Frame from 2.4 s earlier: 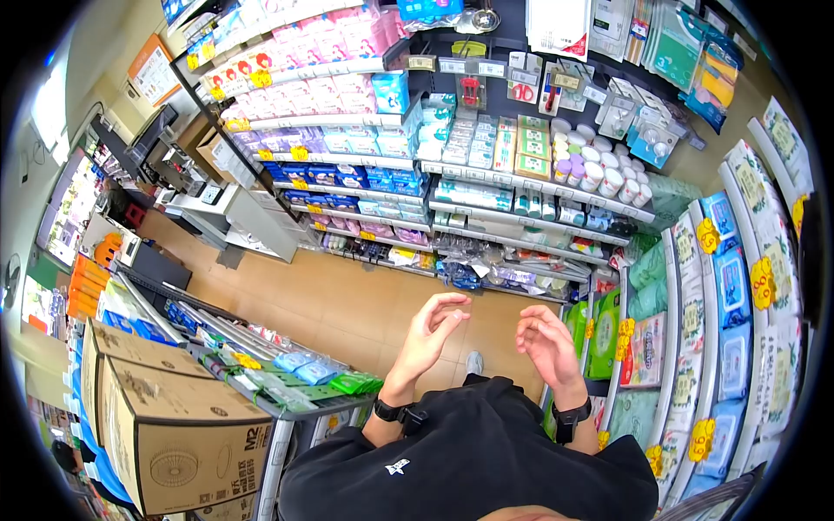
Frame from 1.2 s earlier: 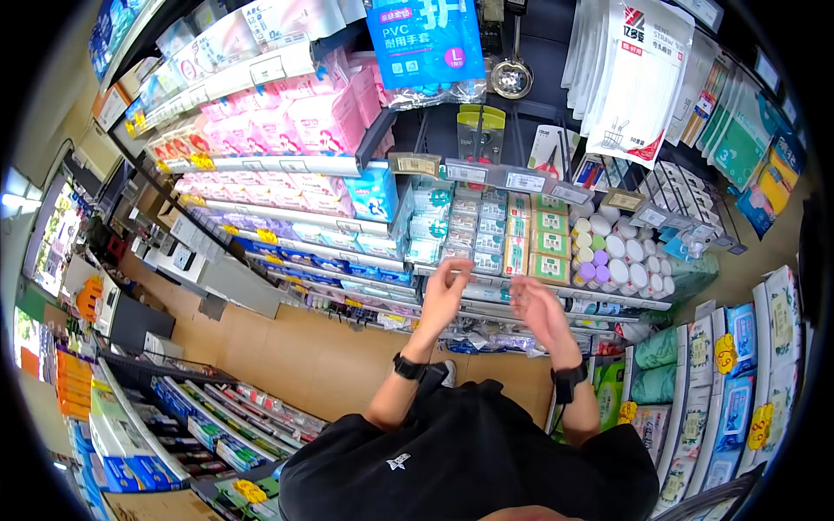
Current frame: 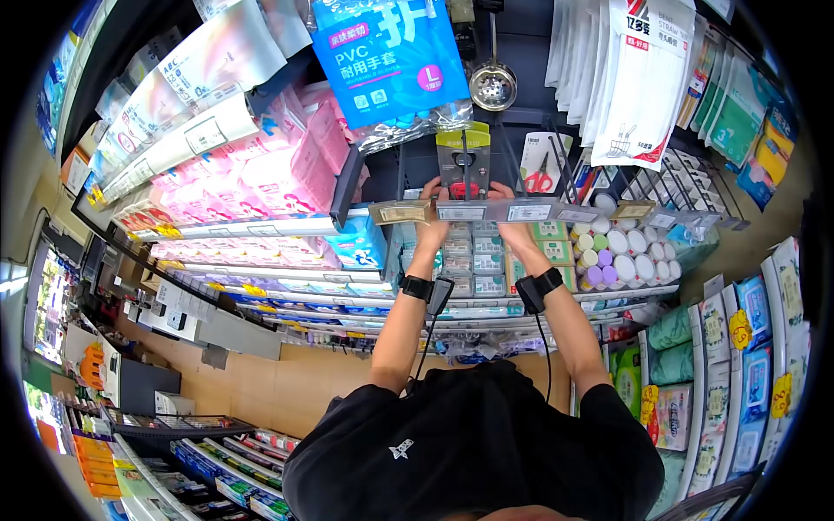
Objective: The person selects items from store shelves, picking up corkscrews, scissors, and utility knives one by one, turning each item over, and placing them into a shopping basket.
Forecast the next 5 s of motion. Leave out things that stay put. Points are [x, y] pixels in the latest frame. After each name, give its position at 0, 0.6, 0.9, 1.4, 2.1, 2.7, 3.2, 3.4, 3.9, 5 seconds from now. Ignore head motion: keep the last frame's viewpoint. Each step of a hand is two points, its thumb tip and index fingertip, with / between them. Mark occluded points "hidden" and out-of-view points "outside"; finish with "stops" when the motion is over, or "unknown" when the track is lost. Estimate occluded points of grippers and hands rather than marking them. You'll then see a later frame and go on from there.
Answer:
red corkscrew in blister pack: [464, 167] [470, 186] [471, 197] [475, 237] [478, 285] [494, 314] [523, 377] [527, 385] [515, 382] [502, 378]
left hand: [449, 190]/[442, 179] [443, 206]/[443, 197] [448, 220]/[449, 214] [452, 249]/[451, 243] [450, 295]/[453, 287] [463, 335]/[465, 320] [501, 402]/[503, 386] [504, 410]/[506, 395] [491, 405]/[495, 388] [493, 403]/[491, 379]
right hand: [492, 201]/[491, 186] [497, 214]/[495, 207] [496, 223]/[494, 217] [502, 257]/[500, 248] [508, 306]/[507, 294] [527, 344]/[524, 327] [558, 407]/[558, 387] [561, 418]/[561, 398] [541, 416]/[551, 386] [514, 414]/[520, 381]

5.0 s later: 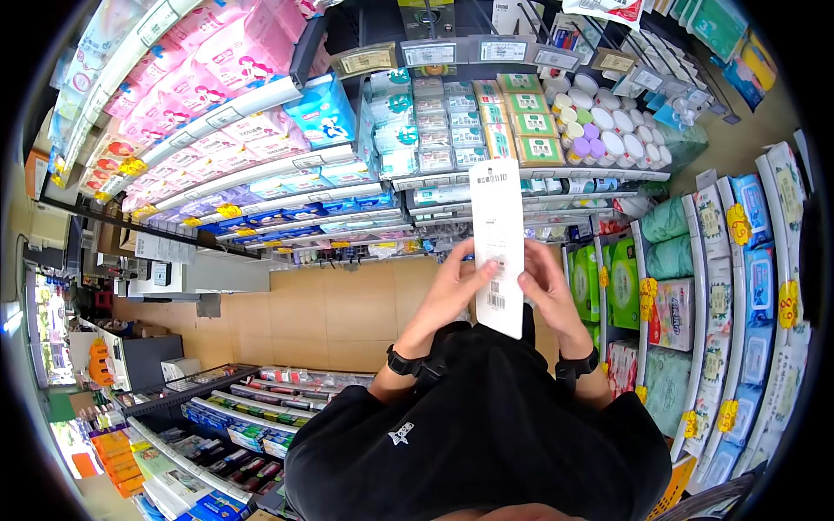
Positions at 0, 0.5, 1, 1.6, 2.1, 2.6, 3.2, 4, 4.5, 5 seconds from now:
red corkscrew in blister pack: [498, 247] [495, 233] [474, 229] [480, 227] [477, 228] [487, 229] [492, 247] [494, 240] [520, 251] [624, 312]
left hand: [492, 265]/[486, 243] [460, 246]/[468, 235] [439, 244]/[447, 230] [444, 240]/[452, 223] [443, 240]/[450, 223] [460, 245]/[461, 225] [502, 261]/[493, 238] [473, 255]/[473, 237] [495, 266]/[497, 245] [607, 319]/[612, 301]
right hand: [518, 276]/[519, 239] [530, 258]/[528, 234] [514, 258]/[511, 227] unknown

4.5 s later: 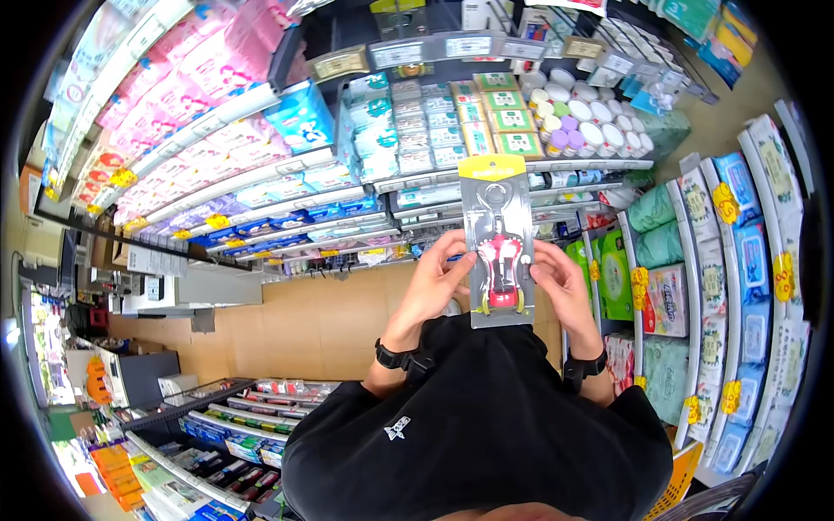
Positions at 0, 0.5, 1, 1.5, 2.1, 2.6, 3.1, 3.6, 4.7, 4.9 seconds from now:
red corkscrew in blister pack: [498, 241] [615, 298] [677, 404] [671, 465] [655, 504] [664, 512] [668, 502] [662, 490] [663, 481] [662, 477]
left hand: [474, 257]/[475, 237] [592, 304]/[597, 285] [663, 398]/[668, 386] [662, 456]/[667, 448] [653, 491]/[658, 485] [663, 501]/[666, 496] [683, 489]/[682, 485] [687, 487]/[683, 485] stops
right hand: [533, 270]/[529, 244] [623, 332]/[627, 307] [663, 428]/[673, 412] [653, 484]/[659, 473] [634, 518]/[640, 511] outside/[651, 518] [661, 508]/[661, 504] [655, 495]/[655, 491] [653, 483]/[656, 478] [652, 478]/[656, 474]

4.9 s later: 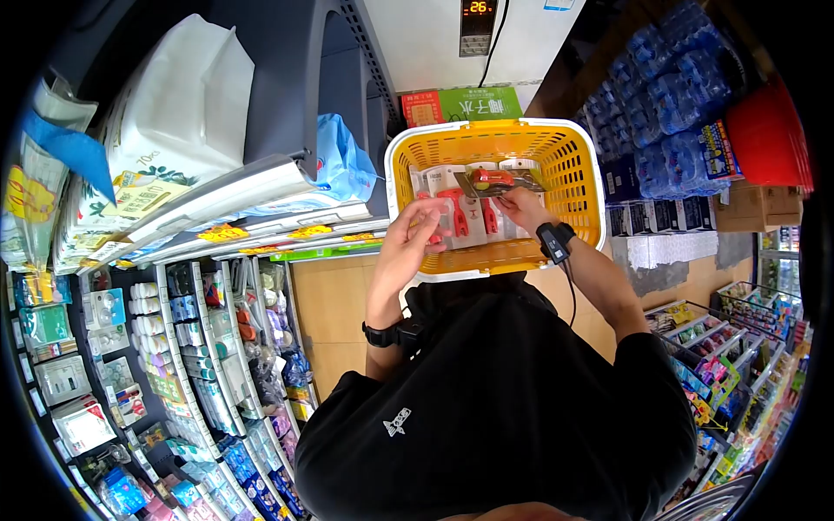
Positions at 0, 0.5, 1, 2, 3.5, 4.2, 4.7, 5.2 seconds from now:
red corkscrew in blister pack: [500, 181] [498, 174] [498, 176] [536, 186] hidden hidden hidden hidden
left hand: [436, 211]/[443, 204] [432, 215]/[438, 207] [431, 211]/[438, 204] [466, 256]/[467, 230] [288, 515]/[283, 507] outside outside outside
right hand: [503, 194]/[501, 184] [494, 184]/[492, 177] [490, 186]/[487, 188] [601, 254]/[589, 225] [275, 492]/[259, 484] [200, 453]/[194, 448] [176, 427]/[173, 425] [169, 438]/[168, 436]

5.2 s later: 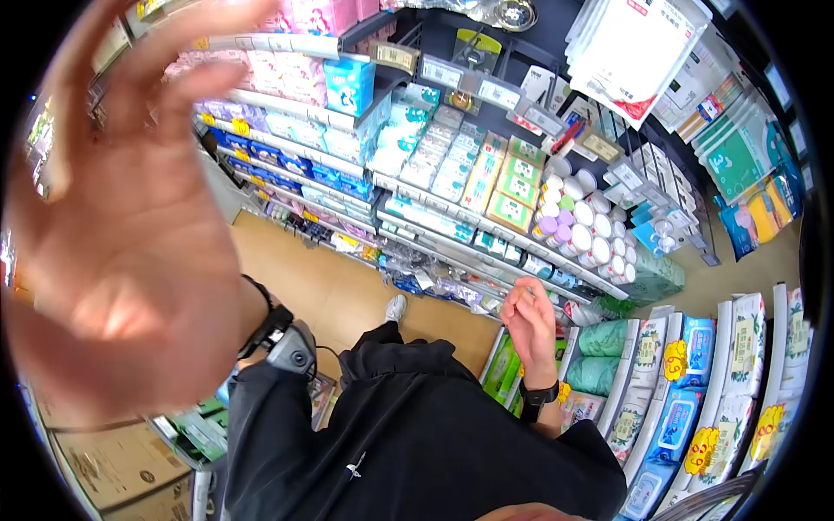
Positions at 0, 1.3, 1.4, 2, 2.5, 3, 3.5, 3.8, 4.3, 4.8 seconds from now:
gold corkscrew in blister pack: [468, 78] [468, 76] [469, 75] [470, 70] [459, 92] [450, 106] [443, 118] [437, 124] [435, 145] [458, 182]
left hand: [66, 264]/[178, 94] [456, 76]/[451, 63] [456, 73]/[453, 64] [444, 81]/[447, 74] [429, 100]/[435, 93] [423, 114]/[428, 107] [416, 129]/[422, 121] [407, 136]/[416, 128] [406, 155]/[414, 147] [424, 191]/[435, 180]
right hand: [521, 302]/[519, 280] [476, 105]/[492, 95] [477, 107]/[488, 101] [481, 120]/[485, 109] [476, 132]/[478, 131] [471, 146]/[472, 137] [464, 162]/[465, 153] [458, 176]/[461, 166] [457, 196]/[460, 182] [473, 229]/[483, 204]

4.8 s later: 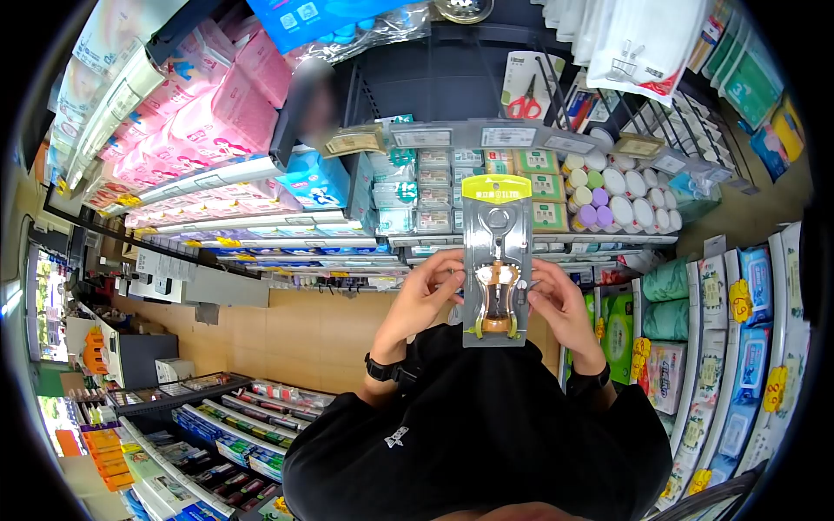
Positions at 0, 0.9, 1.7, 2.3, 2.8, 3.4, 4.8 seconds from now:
gold corkscrew in blister pack: [496, 260] [574, 368] [584, 376] [585, 387] [578, 365] [579, 373] [576, 380]
left hand: [461, 277]/[466, 255] [543, 385]/[544, 359] [575, 406]/[569, 358] [582, 413]/[581, 372] [551, 384]/[555, 362] [549, 387]/[555, 366] [552, 396]/[555, 373]
right hand: [529, 297]/[529, 263] [597, 400]/[604, 366] [571, 415]/[591, 365] [578, 424]/[591, 377] [591, 392]/[597, 364] [595, 399]/[603, 369] [591, 406]/[603, 370]

